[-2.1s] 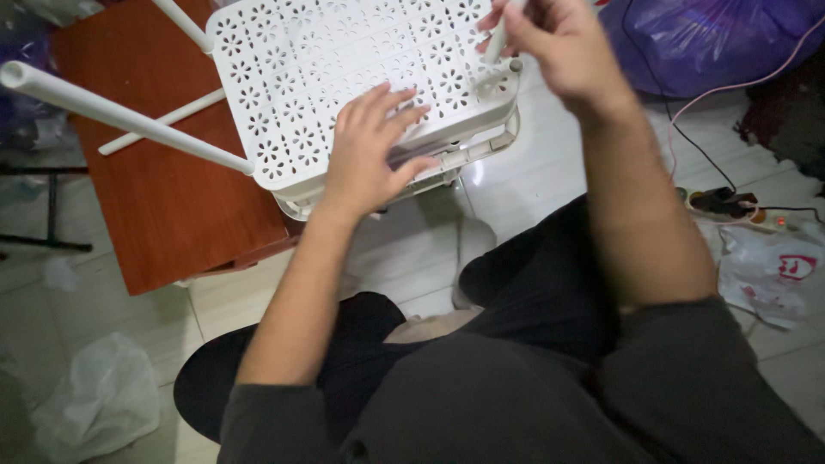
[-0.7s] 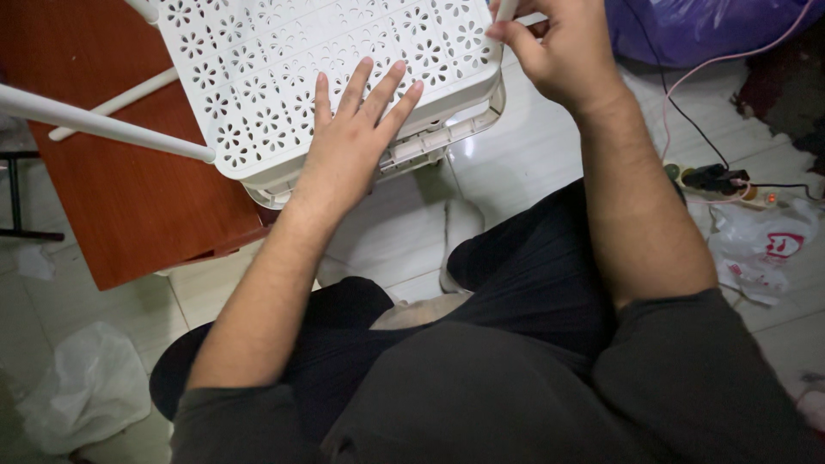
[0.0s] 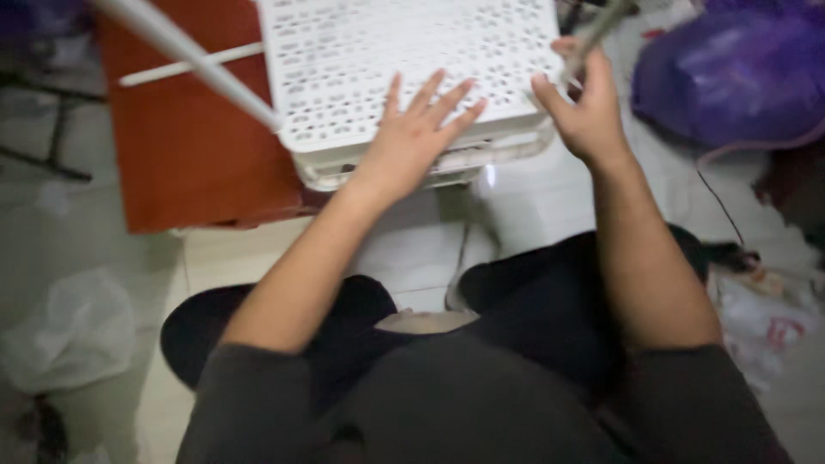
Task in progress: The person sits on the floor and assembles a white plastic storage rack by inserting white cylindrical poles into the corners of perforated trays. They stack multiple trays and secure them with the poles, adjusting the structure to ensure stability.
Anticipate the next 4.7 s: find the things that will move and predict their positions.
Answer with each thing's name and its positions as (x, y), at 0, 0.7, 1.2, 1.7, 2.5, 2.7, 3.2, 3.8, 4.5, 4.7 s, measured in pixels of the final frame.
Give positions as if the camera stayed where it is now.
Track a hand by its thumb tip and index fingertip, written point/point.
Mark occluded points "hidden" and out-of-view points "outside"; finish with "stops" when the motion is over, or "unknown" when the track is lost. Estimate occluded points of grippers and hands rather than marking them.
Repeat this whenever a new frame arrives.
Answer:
white perforated tray: (412, 64) (426, 36) (433, 29) (420, 34) (416, 33) (415, 31) (408, 38) stops
white plastic pole: (593, 36) (632, 2) stops
white plastic pole: (193, 64) (193, 64) (191, 43) (209, 46) (308, 114) (391, 59) (446, 18) outside outside outside
left hand: (427, 132)/(484, 99) (351, 223)/(351, 217) (181, 70)/(165, 27) (179, 77)/(180, 63) (270, 184)/(280, 153) (382, 100)/(386, 73) (443, 51)/(449, 32) (455, 55)/(463, 30) (474, 79)/(465, 25) (483, 85)/(468, 23)
right hand: (534, 84)/(560, 40) (531, 113)/(558, 60) (530, 115)/(565, 62) (527, 119)/(563, 64) (517, 114)/(546, 54) (515, 116)/(542, 57) (528, 138)/(541, 68) outside outside outside

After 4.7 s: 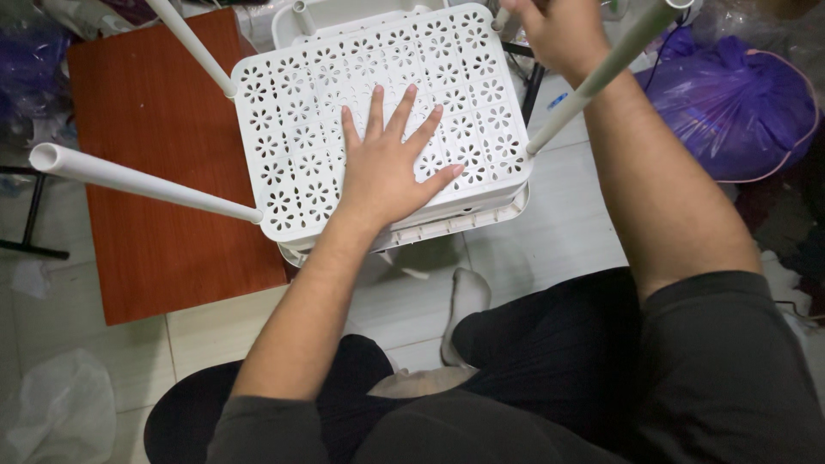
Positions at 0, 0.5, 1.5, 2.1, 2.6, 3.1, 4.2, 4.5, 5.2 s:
white perforated tray: (382, 122) (381, 122) (389, 116) (400, 110) (403, 112) (403, 116) (412, 91) (392, 90) (371, 96)
white plastic pole: (603, 75) (603, 75) (603, 75) (603, 75) (603, 75) (603, 75) (626, 114) (545, 127) (404, 159)
white plastic pole: (503, 15) (501, 9) outside outside outside outside (633, 0) (628, 1) (574, 68)
left hand: (461, 171)/(440, 111) (462, 171)/(439, 110) (433, 237)/(447, 152) (419, 227)/(449, 160) (432, 230)/(452, 190) (414, 254)/(408, 245) (362, 207)/(359, 214) (378, 209)/(360, 208) (321, 196)/(313, 180)
right hand: (510, 1)/(513, 6) (495, 14)/(498, 16) (501, 4)/outside (504, 75)/(487, 63) (520, 78)/(493, 70) (523, 85)/(494, 72) (541, 95)/(509, 83) (509, 126)/(491, 98) (459, 194)/(458, 174)

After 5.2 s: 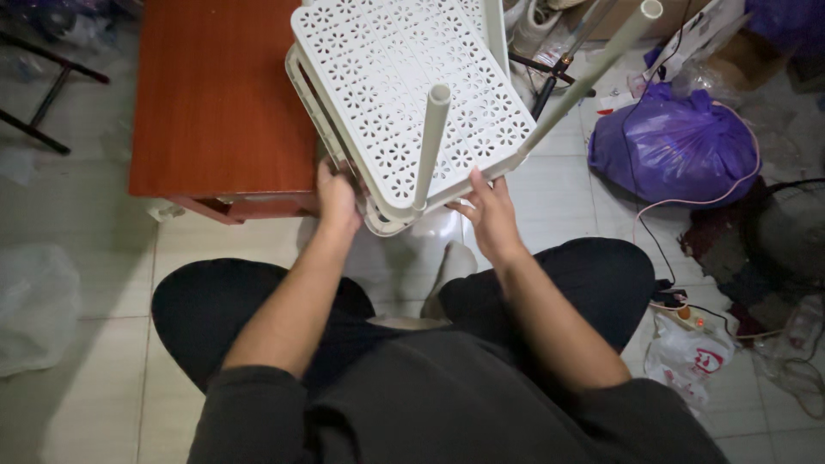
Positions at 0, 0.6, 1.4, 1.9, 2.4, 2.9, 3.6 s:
white perforated tray: (412, 90) (410, 84) (424, 81) (426, 77) (420, 70) (514, 37) (500, 69)
white plastic pole: (431, 144) (437, 133) (443, 80) (449, 70) (511, 75) (529, 25) hidden
white plastic pole: (590, 77) (586, 97) (591, 84) (607, 79) (636, 73) (685, 57) hidden
left hand: (348, 161)/(344, 148) (341, 150)/(344, 142) (333, 157)/(361, 142) (330, 117)/(373, 86) (339, 69)/(385, 46) (459, 35)/outside (479, 104)/(452, 73)
right hand: (477, 173)/(474, 163) (452, 206)/(463, 191) (443, 184)/(427, 143) (437, 188)/(422, 145) (440, 163)/(447, 106) (523, 74)/(603, 7) (597, 31)/(691, 16)

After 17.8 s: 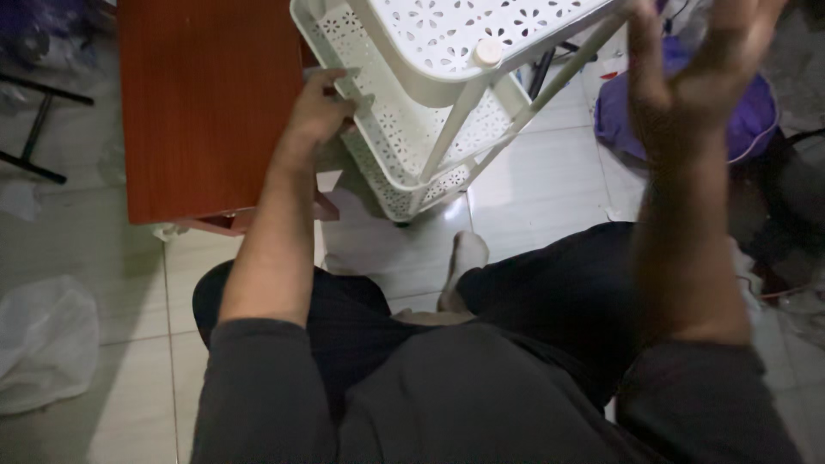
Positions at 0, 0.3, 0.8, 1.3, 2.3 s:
white perforated tray: (483, 32) (503, 37) (590, 43) hidden hidden
white tiered storage rack: (419, 122) (418, 114) (435, 93) (457, 87) (452, 94)
left hand: (353, 106)/(342, 74) (372, 108)/(363, 84) (355, 98)/(365, 85) (376, 133)/(395, 115) (379, 152)/(383, 125)
right hand: (654, 12)/outside (463, 187)/(460, 176) (469, 181)/(455, 169) (555, 137)/(536, 136) (474, 132)/(473, 121)

